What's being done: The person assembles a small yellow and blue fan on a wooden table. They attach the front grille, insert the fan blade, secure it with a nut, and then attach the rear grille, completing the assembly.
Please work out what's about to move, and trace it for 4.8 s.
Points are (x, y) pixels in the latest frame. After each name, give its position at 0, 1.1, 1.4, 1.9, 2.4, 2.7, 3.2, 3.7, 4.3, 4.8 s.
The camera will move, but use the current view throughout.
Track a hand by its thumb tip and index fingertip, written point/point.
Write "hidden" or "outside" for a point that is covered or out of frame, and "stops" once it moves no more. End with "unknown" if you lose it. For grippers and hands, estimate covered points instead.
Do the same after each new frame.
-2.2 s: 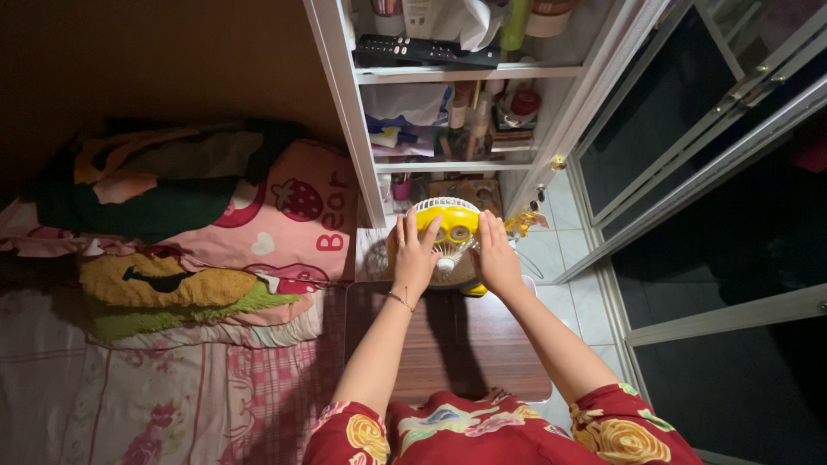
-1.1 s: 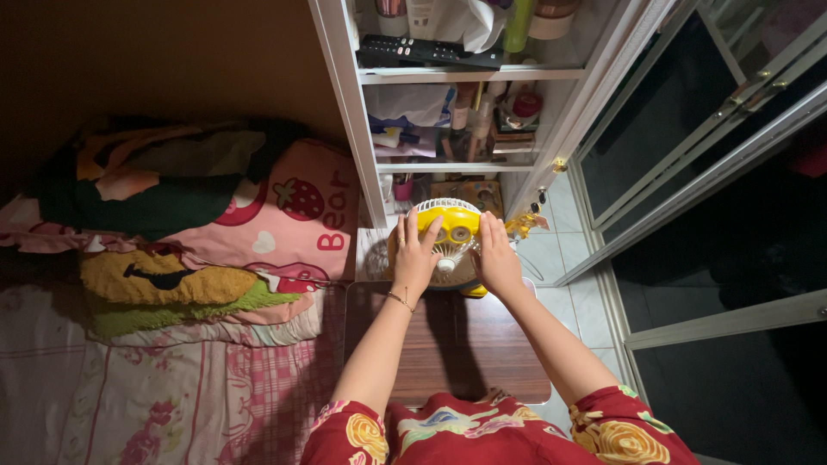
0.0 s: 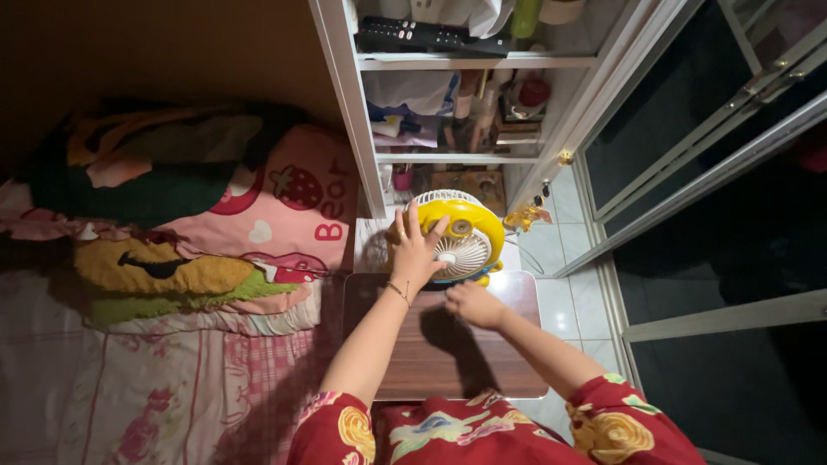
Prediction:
yellow and blue fan: (450, 240) (446, 239) (446, 243) (444, 265) (438, 276) stops
small screwdriver: hidden hidden (510, 228) hidden hidden hidden (470, 259) (511, 254) (500, 278) hidden
left hand: (444, 266)/(448, 216) (425, 246)/(374, 222) (422, 235)/(397, 220) (430, 269)/(379, 235) (436, 292)/(382, 249) (437, 289)/(388, 246) (442, 285)/(443, 252) (438, 286)/(439, 254) (438, 288)/(439, 257) (443, 292)/(436, 256)
right hand: (456, 314)/(454, 309) (501, 234)/(508, 214) (501, 227)/(496, 217) (488, 236)/(493, 220) (483, 262)/(483, 249) (456, 273)/(456, 264) (466, 258)/(473, 249) (503, 264)/(505, 260) (484, 285)/(486, 274) (495, 254)/(502, 250)

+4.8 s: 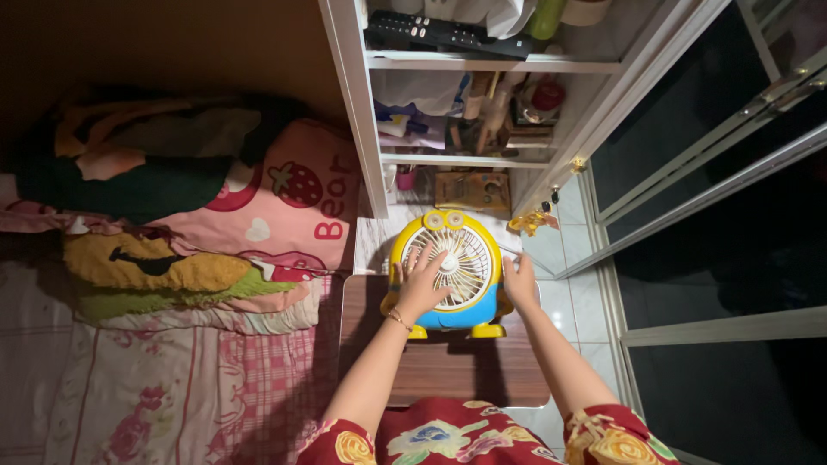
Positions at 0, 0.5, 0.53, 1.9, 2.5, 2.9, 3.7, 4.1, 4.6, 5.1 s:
left hand: (451, 293)/(445, 255) (443, 292)/(439, 248) (442, 293)/(438, 248) (449, 296)/(430, 250) (446, 297)/(433, 253) (455, 296)/(440, 250) (463, 273)/(459, 264) (460, 259)/(456, 260) (451, 271)/(452, 251) (453, 271)/(450, 252)
right hand: (506, 254)/(513, 250) (441, 266)/(459, 252) (444, 264)/(457, 251) (448, 273)/(450, 264) (439, 265)/(452, 262) (454, 280)/(464, 259) (458, 308)/(474, 250) (457, 310)/(476, 251) (457, 303)/(475, 246) (458, 303)/(475, 246)

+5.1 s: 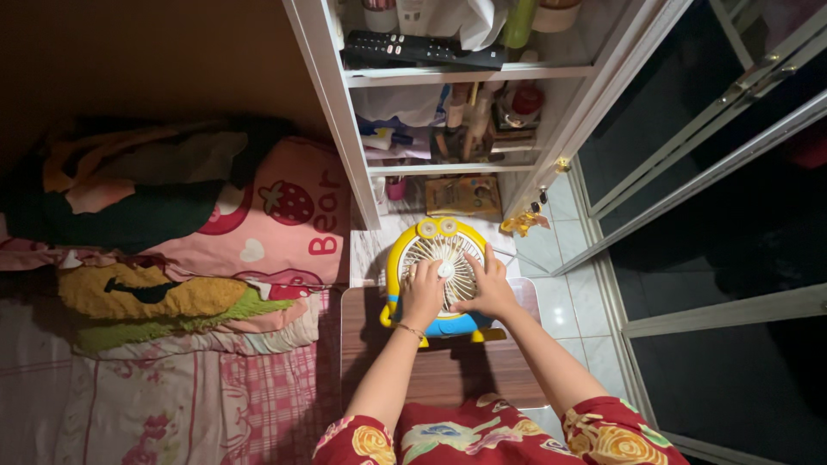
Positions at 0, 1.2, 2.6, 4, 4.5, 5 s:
left hand: (446, 281)/(441, 262) (460, 273)/(445, 261) (446, 281)/(435, 269) (442, 286)/(435, 281) (441, 280)/(431, 269) (450, 283)/(436, 266)

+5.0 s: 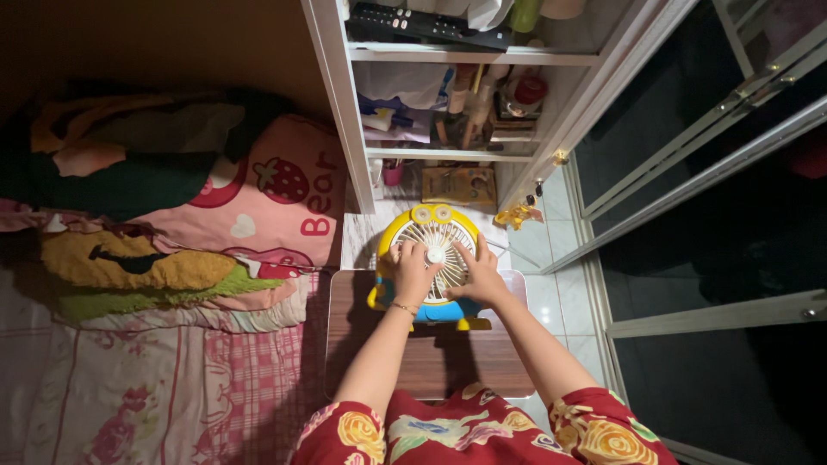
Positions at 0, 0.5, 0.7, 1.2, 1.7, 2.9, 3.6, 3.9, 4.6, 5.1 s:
left hand: (443, 266)/(429, 249) (438, 262)/(440, 258) (445, 266)/(440, 250) (442, 267)/(425, 253) (432, 294)/(413, 245) (422, 297)/(413, 247) (421, 292)/(421, 249) (422, 293)/(417, 249) (429, 300)/(414, 250) (427, 301)/(413, 252)
right hand: (448, 298)/(455, 244) (448, 296)/(454, 243) (448, 296)/(455, 243) (446, 297)/(454, 243) (428, 263)/(437, 250) (426, 261)/(437, 250) (434, 259)/(446, 249) (439, 260)/(431, 252) (432, 261)/(434, 254) (429, 260)/(427, 245)

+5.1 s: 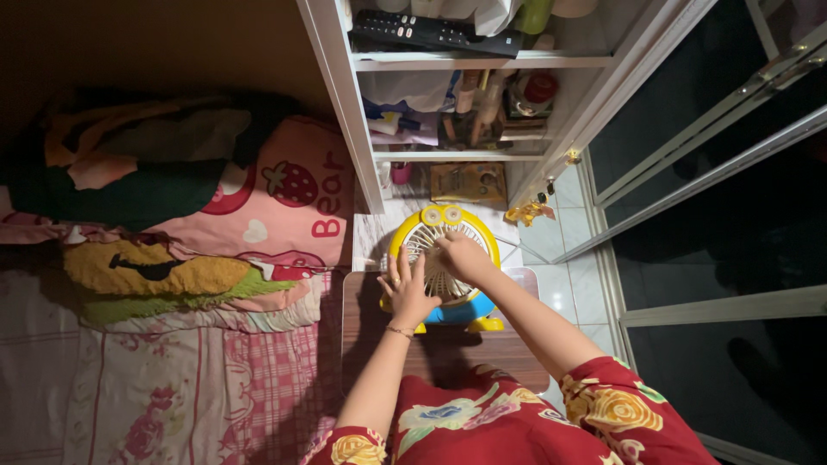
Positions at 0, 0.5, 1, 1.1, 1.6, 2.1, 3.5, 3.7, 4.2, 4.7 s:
left hand: (438, 302)/(423, 253) (436, 303)/(423, 253) (436, 303)/(422, 258) (437, 302)/(424, 253) (439, 304)/(424, 252) (442, 303)/(425, 253) (444, 301)/(429, 251) (444, 298)/(428, 250) (452, 297)/(424, 250) (457, 300)/(429, 251)
right hand: (439, 261)/(437, 246) (439, 264)/(432, 253) (438, 265)/(440, 248) (435, 273)/(444, 250) (444, 264)/(434, 253) (455, 259)/(441, 247) (482, 155)/(485, 149) (490, 156)/(493, 149) (518, 191)/(515, 188) (501, 241)/(503, 242)

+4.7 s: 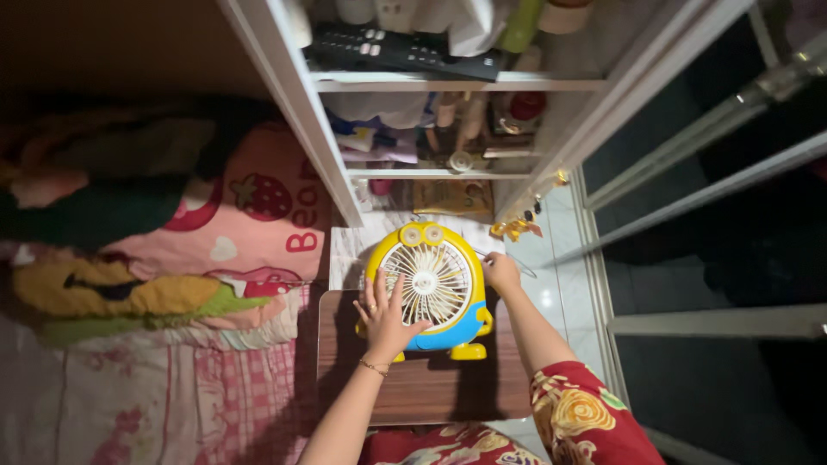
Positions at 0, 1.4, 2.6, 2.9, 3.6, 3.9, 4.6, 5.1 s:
small screwdriver: (482, 257) (421, 265) (423, 274) (421, 272) (421, 270) (423, 267) (416, 262) (416, 270)
left hand: (430, 326)/(402, 275) (396, 250)/(401, 251) (415, 296)/(409, 280) (419, 302)/(413, 280) (421, 300)/(414, 277) (420, 300)/(412, 278) (420, 290)/(420, 273) (422, 281)/(419, 277)
right hand: (482, 259)/(484, 260) (437, 281)/(429, 267) (421, 285)/(431, 270) (418, 275)/(428, 265) (414, 269)/(429, 262) (420, 276)/(429, 265) (418, 278)/(425, 262) (412, 268)/(432, 263)

